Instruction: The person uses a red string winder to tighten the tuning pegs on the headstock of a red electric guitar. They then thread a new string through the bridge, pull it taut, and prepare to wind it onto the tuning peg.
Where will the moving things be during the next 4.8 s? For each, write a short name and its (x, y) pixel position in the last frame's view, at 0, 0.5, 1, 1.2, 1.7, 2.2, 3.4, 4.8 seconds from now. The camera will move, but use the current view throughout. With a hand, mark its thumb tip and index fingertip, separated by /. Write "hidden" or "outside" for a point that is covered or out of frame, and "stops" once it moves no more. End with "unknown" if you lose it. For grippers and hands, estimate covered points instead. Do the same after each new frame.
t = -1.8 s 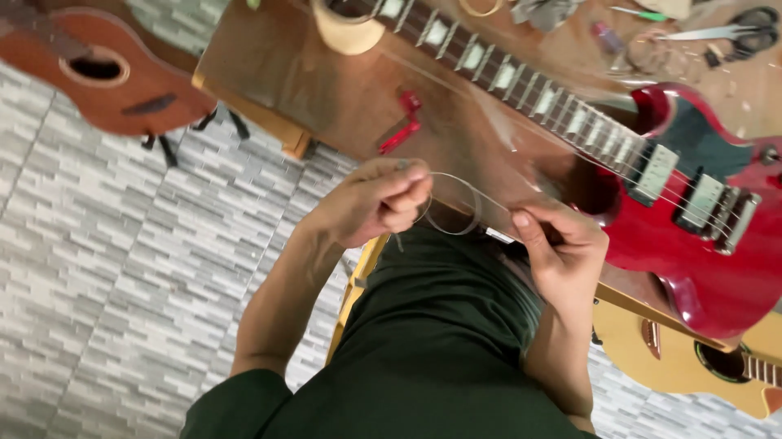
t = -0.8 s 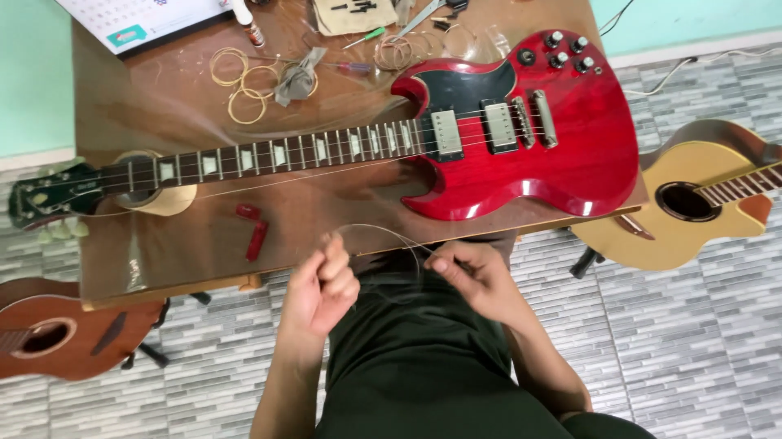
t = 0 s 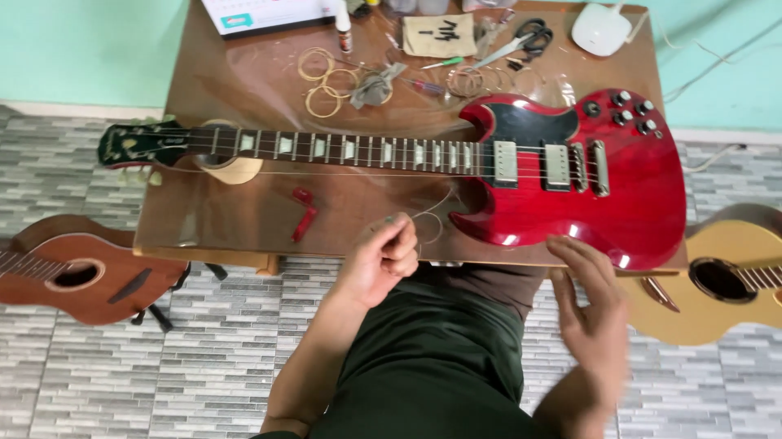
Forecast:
thin silver guitar string: (426, 227) (422, 256) (440, 254) (440, 261) (427, 226) (422, 233) (437, 241) (429, 236)
left hand: (400, 219)/(402, 242) (392, 230)/(389, 252) (439, 246)/(443, 267) (424, 233)/(417, 256) (395, 229)/(396, 260) (403, 229)/(412, 256) (442, 220)/(447, 247) (411, 220)/(425, 234)
right hand: (550, 275)/(545, 251) (440, 260)/(432, 253) (453, 254)/(443, 239) (458, 256)/(450, 266) (446, 250)/(434, 251) (474, 272)/(469, 266) (432, 245)/(443, 218) (496, 213)/(479, 200)

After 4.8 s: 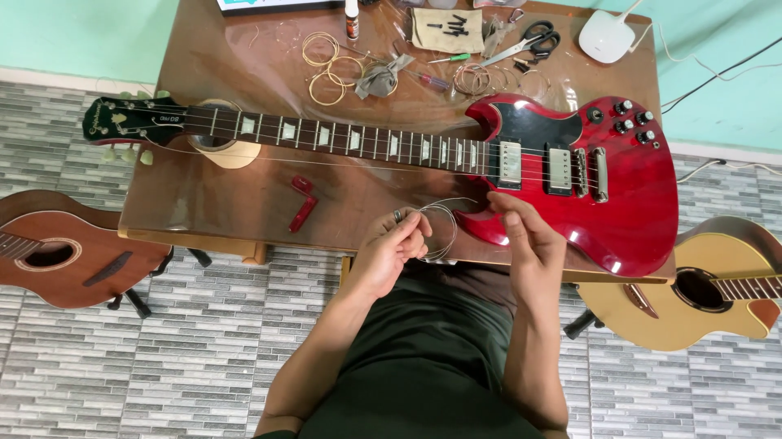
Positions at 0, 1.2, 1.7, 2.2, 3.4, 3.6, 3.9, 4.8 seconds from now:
thin silver guitar string: (434, 232) (433, 243) (447, 228) (448, 237) (441, 251) (443, 253) (443, 233) (439, 243)
left hand: (417, 215)/(430, 230) (419, 227)/(431, 248) (421, 224)/(438, 245) (433, 238)/(449, 261) (424, 235)/(438, 258) (419, 232)/(434, 255) (416, 230)/(435, 249) (414, 226)/(425, 245)
right hand: (505, 212)/(489, 198) (452, 249)/(449, 243) (450, 241)/(475, 226) (463, 227)/(480, 213) (455, 254)/(452, 256) (491, 237)/(475, 236) (467, 249)/(480, 239) (466, 265)/(461, 259)

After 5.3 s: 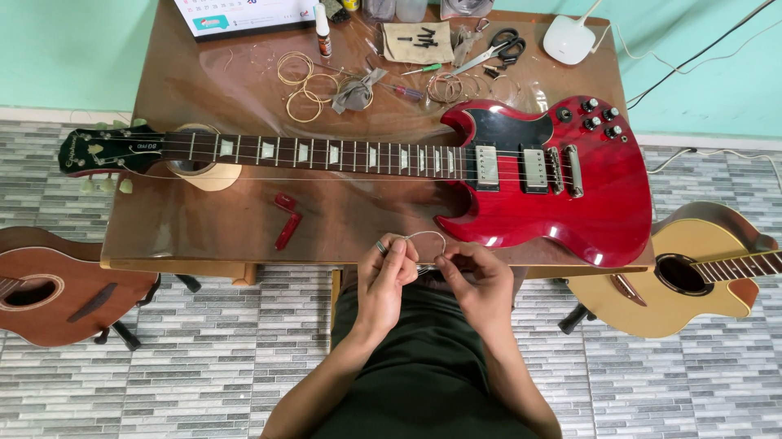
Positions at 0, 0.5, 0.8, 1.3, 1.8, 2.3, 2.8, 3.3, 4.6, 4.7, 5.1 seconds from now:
thin silver guitar string: (425, 250) (422, 254) (419, 247) (427, 262) (434, 253) (443, 279) (443, 288) (440, 292) (446, 278) (446, 280) (447, 286)
left hand: (399, 242)/(415, 258) (398, 232)/(404, 246) (394, 230)/(404, 245) (418, 245)/(428, 251) (415, 252)/(419, 242) (424, 255)/(436, 250) (435, 262)/(438, 252) (432, 258)/(433, 251) (445, 267)/(444, 252) (440, 271)/(434, 250) (441, 262)/(445, 258)
right hand: (438, 261)/(444, 251) (440, 272)/(441, 263) (457, 249)/(447, 243) (453, 249)/(449, 241) (456, 246)/(454, 238) (453, 254)/(453, 251) (444, 260)/(447, 257) (444, 265)/(442, 263) (461, 258)/(458, 255) stops

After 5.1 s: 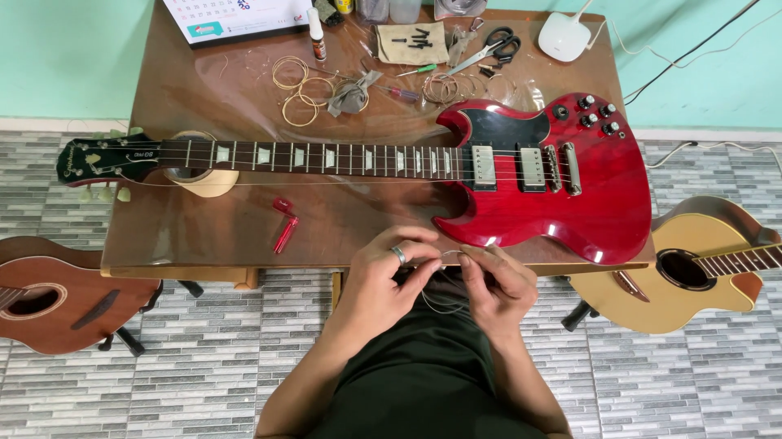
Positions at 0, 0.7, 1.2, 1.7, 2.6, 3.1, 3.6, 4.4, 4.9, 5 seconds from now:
thin silver guitar string: (445, 282) (445, 286) (443, 284) (437, 291) (436, 272) (425, 273) (416, 293) (407, 288) (412, 279) (420, 274)
left hand: (438, 258)/(442, 254) (440, 259)/(432, 262) (448, 274)/(435, 248) (439, 269)/(444, 273) (440, 252)/(436, 232) (432, 252)/(432, 251) (420, 281)/(423, 282) (400, 265)/(406, 284) (385, 288)/(409, 272) (394, 288)/(411, 273)
right hand: (463, 256)/(460, 252) (455, 262)/(451, 257) (457, 258)/(451, 254) (456, 267)/(448, 263) (450, 246)/(448, 251) (444, 250)/(438, 244) (423, 275)/(420, 272) (425, 265)/(426, 248) (430, 262)/(430, 273) (436, 258)/(435, 267)

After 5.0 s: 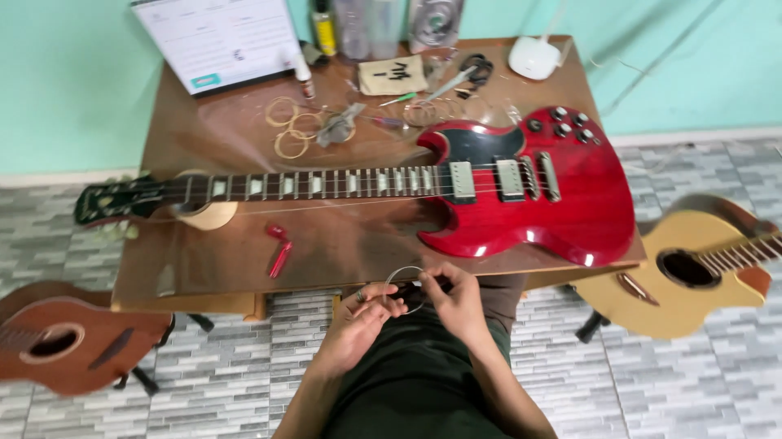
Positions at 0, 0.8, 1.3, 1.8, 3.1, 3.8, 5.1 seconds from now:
thin silver guitar string: (407, 290) (344, 280) (298, 284) (193, 260) (162, 78) hidden hidden
thin silver guitar string: (287, 210) (287, 210) (287, 210) (287, 210) (287, 210) (311, 211) (320, 215)
left hand: (381, 305)/(397, 290) (336, 293)/(335, 281) (287, 306)/(287, 292) (185, 260)/(186, 253) (151, 86)/(156, 82) (294, 200)/(303, 195) (245, 263)/(250, 259)
right hand: (422, 274)/(423, 283) (359, 260)/(363, 265) (307, 265)/(306, 267) (294, 233)/(290, 233) (348, 248)/(348, 245) (400, 243)/(396, 240) (389, 205)/(389, 203)

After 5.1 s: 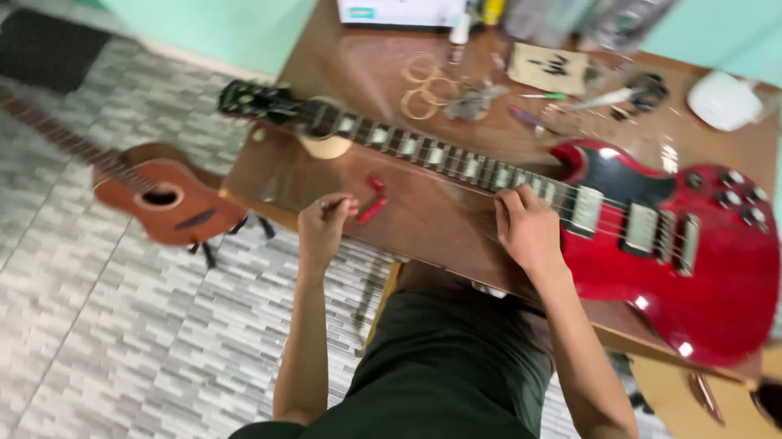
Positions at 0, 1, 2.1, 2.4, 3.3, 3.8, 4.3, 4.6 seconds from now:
thin silver guitar string: (422, 180) (399, 156) (508, 244) (493, 245) (478, 247) (488, 253) (476, 257) (468, 258)
left hand: (347, 200)/(351, 197) (240, 112)/(238, 110) (541, 308)/(541, 309) (526, 306)/(525, 306) (525, 316)/(525, 314) (524, 313)/(521, 313) (521, 316)/(522, 314) (519, 308)/(513, 308)
right hand: (499, 200)/(500, 198) (289, 107)/(293, 106) (546, 312)/(550, 307) (543, 315)/(541, 306) (534, 323)/(528, 320) (536, 318)/(533, 317) (525, 314)/(522, 316) (530, 321)/(527, 324)

